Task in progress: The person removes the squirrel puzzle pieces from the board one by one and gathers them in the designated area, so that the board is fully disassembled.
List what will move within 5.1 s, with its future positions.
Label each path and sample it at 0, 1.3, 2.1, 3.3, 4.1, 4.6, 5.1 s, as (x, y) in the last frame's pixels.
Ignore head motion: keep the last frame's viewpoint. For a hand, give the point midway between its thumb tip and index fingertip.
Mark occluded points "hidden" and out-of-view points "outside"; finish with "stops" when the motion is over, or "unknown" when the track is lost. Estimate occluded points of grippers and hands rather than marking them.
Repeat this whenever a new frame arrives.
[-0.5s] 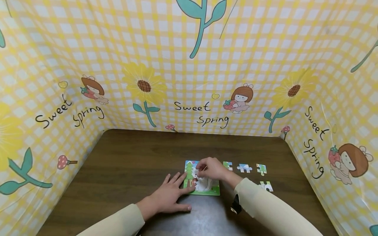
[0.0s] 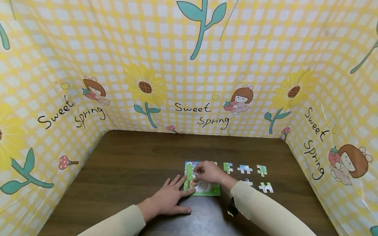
green and brown left-edge puzzle piece: (190, 176) (191, 176) (217, 177) (229, 185) stops
left hand: (188, 198) (188, 198) (188, 197) (188, 197) (192, 197) (201, 200) (201, 201)
right hand: (187, 174) (187, 172) (212, 171) (225, 180) (220, 177) (207, 182) (205, 183)

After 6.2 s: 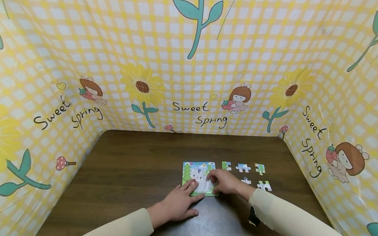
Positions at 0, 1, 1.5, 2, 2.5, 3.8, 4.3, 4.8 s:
green and white corner puzzle piece: (211, 188) (217, 180) (250, 189) (269, 203) (269, 204) stops
right hand: (204, 186) (212, 174) (242, 182) (260, 195) (260, 197) (247, 187) (203, 177) (192, 181)

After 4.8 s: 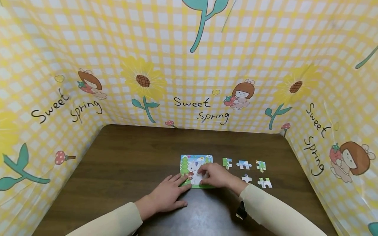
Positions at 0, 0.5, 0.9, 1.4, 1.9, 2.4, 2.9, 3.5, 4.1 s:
white squirrel-body puzzle piece: (197, 181) (197, 181) (197, 181) (197, 180) (199, 179) (228, 184) (243, 196) (252, 202) (253, 202)
right hand: (193, 177) (192, 178) (192, 179) (192, 177) (195, 175) (224, 178) (238, 190) (246, 196) (247, 196)

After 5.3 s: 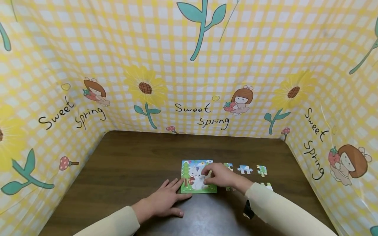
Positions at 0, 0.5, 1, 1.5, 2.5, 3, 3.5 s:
green and brown corner puzzle piece: (187, 186) (187, 186) (187, 186) (187, 185) (193, 184) (228, 189) (235, 202)
right hand: (196, 177) (183, 180) (182, 182) (182, 183) (188, 175) (220, 181) (227, 194)

